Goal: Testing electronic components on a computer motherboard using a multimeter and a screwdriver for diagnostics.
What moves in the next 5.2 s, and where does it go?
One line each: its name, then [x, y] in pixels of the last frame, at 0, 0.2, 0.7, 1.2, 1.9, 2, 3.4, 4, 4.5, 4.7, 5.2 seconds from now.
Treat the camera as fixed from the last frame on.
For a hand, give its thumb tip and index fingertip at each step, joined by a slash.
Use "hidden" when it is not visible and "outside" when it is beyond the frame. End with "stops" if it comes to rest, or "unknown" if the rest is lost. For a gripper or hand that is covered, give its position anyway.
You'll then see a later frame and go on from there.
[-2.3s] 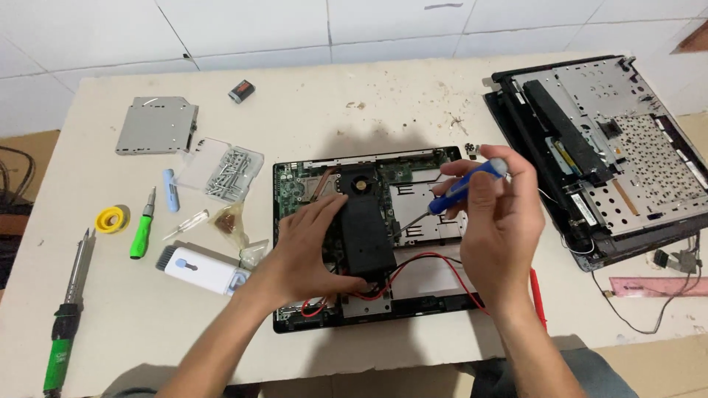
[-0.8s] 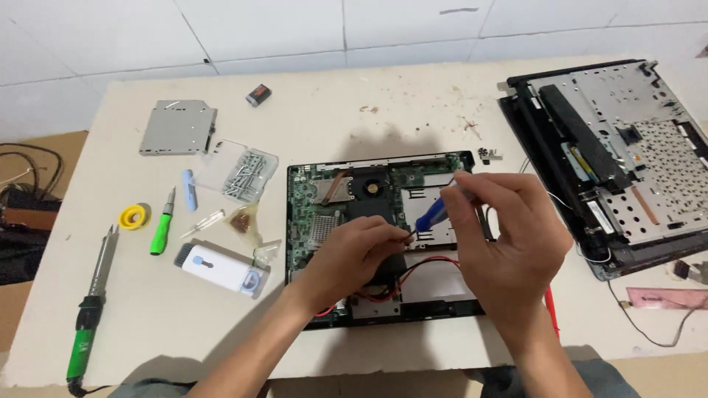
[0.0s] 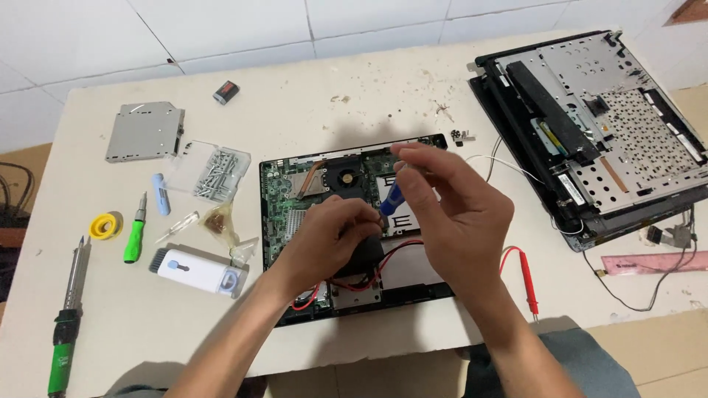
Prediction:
left hand: [374, 223]/[379, 230] [374, 224]/[378, 229] [373, 228]/[384, 230] [372, 227]/[382, 233] [378, 231]/[366, 236] [380, 232]/[373, 234] [376, 226]/[384, 221] [386, 226]/[383, 221] [377, 228]/[382, 231] [383, 229]/[371, 233] [382, 227]/[382, 230]
right hand: [406, 173]/[405, 154] [399, 170]/[409, 152] [415, 187]/[410, 169] [422, 185]/[408, 159] [409, 176]/[418, 153] [420, 177]/[411, 159] [392, 183]/[397, 166] [406, 180]/[412, 143] [399, 177]/[406, 150] [403, 182]/[389, 160] [398, 185]/[389, 157]

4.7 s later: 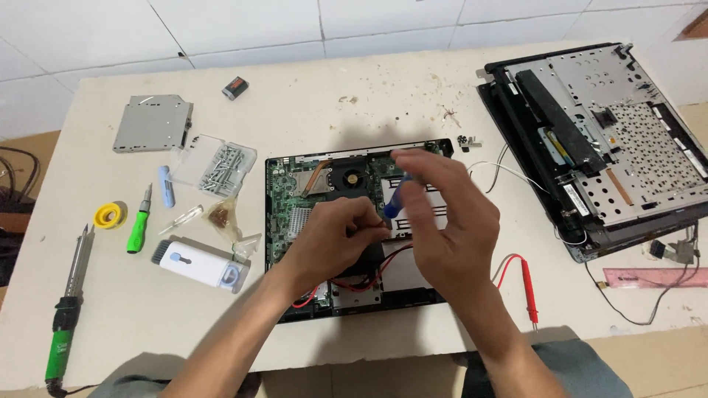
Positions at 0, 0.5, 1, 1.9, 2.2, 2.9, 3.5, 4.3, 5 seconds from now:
blue-handled screwdriver: [395, 203] [394, 203] [398, 200] [463, 183] [458, 182] [475, 182] [438, 200] [381, 203] [388, 210]
black multimeter with leads: [362, 243] [361, 245] [352, 244] [359, 224] [355, 226] [355, 226] [359, 227] stops
left hand: [388, 231]/[376, 234] [388, 229]/[387, 232] [385, 231]/[391, 228] [362, 272]/[347, 190] [361, 240]/[357, 222] [172, 176]/[183, 166] [348, 269]/[354, 227] [374, 256]/[374, 234] [366, 237]/[363, 240]
right hand: [412, 184]/[399, 162] [407, 188]/[399, 159] [407, 184]/[422, 152] [489, 150]/[504, 131] [486, 149]/[500, 133] [511, 151]/[527, 133] [460, 167]/[462, 157] [381, 205]/[386, 181] [393, 184]/[408, 165]

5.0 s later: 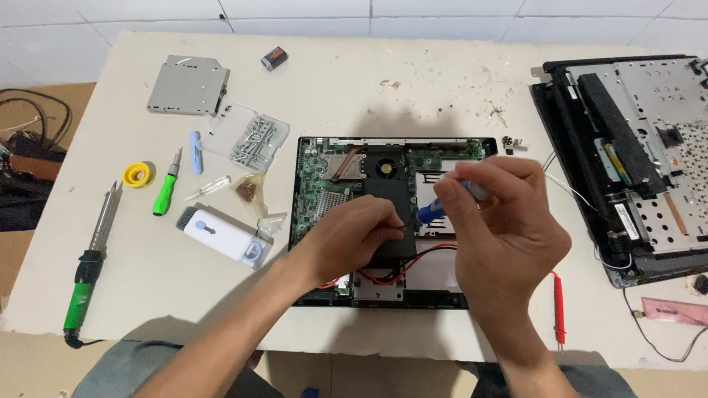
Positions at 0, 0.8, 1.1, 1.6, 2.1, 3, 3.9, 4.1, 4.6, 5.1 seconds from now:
blue-handled screwdriver: [434, 209] [430, 194] [420, 191] [426, 186] [420, 196] [456, 191] [429, 198] [437, 198] [417, 200] [421, 198]
left hand: [394, 231]/[391, 234] [412, 214]/[431, 190] [434, 221]/[408, 200] [431, 213]/[426, 193] [421, 227]/[404, 209] [380, 223]/[396, 212] [389, 266]/[383, 182] [390, 257]/[394, 198] [410, 224]/[419, 201] [433, 221]/[415, 202]
right hand: [443, 181]/[463, 163] [453, 169]/[451, 155] [430, 184]/[436, 161] [422, 187]/[432, 162] [420, 185]/[437, 161] [442, 178]/[462, 145] [454, 179]/[460, 155] [472, 180]/[450, 171] [439, 185]/[455, 162] [417, 186]/[441, 167]

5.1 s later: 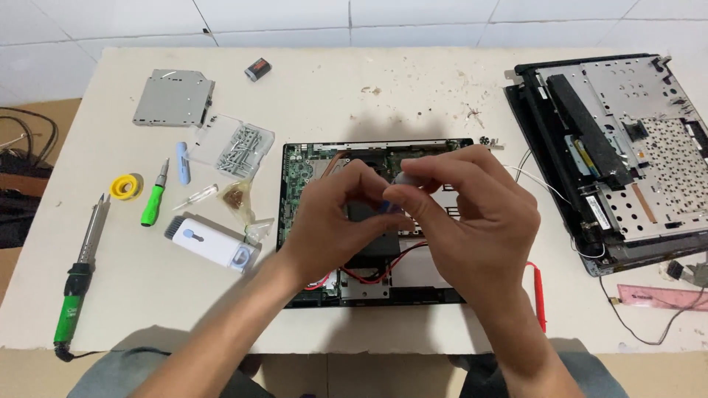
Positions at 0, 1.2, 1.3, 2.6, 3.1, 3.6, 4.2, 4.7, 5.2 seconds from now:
blue-handled screwdriver: [395, 197] [401, 201] [399, 200] [383, 193] [383, 195] [387, 197] [378, 191] [392, 194] [384, 199]
left hand: [409, 219]/[391, 201] [414, 231]/[373, 219] [414, 231]/[375, 217] [395, 221]/[375, 212] [387, 217]/[395, 202] [378, 215]/[400, 191] [385, 212]/[398, 198] [385, 215]/[406, 185] [397, 221]/[384, 197]
right hand: [389, 186]/[409, 167] [400, 177]/[421, 143] [400, 176]/[431, 141] [376, 193]/[390, 170] [398, 188]/[380, 164] [412, 181]/[386, 164] [392, 184]/[381, 151] [401, 181]/[394, 147] [383, 181]/[392, 149]

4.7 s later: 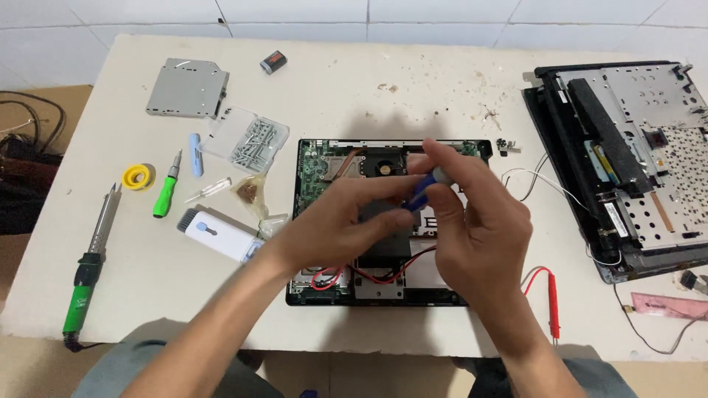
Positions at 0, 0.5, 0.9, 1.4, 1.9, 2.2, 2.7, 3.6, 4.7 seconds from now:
blue-handled screwdriver: [420, 193] [412, 198] [426, 188] [422, 186] [429, 189] [437, 189] [409, 198] [413, 192] [417, 192]
left hand: [411, 214]/[432, 184] [422, 221]/[410, 196] [418, 214]/[406, 199] [413, 214]/[423, 197] [364, 213]/[383, 204] [362, 216]/[378, 207] [369, 230]/[381, 215] [419, 212]/[418, 193] [412, 205]/[423, 196]
right hand: [433, 181]/[428, 145] [414, 180]/[426, 148] [425, 183]/[421, 153] [414, 188]/[428, 152] [429, 178]/[446, 149] [443, 170]/[462, 143] [406, 195]/[421, 155] [429, 185]/[417, 161] [439, 177]/[418, 159]

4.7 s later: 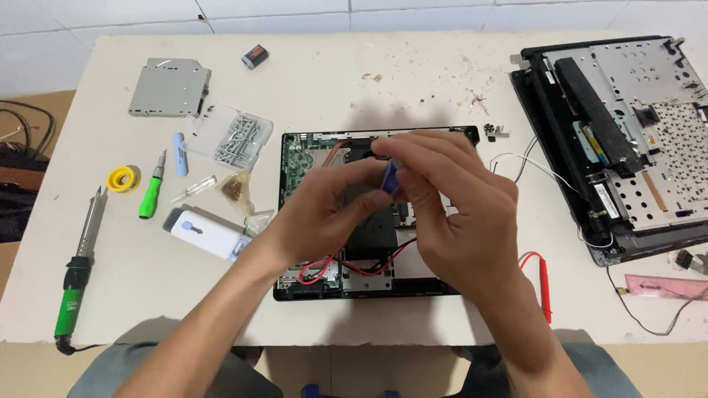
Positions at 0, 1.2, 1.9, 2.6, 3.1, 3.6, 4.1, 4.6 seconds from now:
left hand: [389, 193]/[401, 183] [393, 197]/[408, 179] [391, 196]/[398, 191] [402, 200]/[379, 191] [396, 195]/[399, 175] [386, 193]/[396, 184] [390, 197]/[401, 176] [400, 205]/[393, 169]
right hand: [407, 161]/[385, 144] [403, 162]/[398, 134] [413, 159]/[390, 137] [395, 167]/[397, 139] [413, 156]/[393, 133] [408, 161]/[383, 139] [407, 160]/[395, 136] [406, 157]/[393, 137]

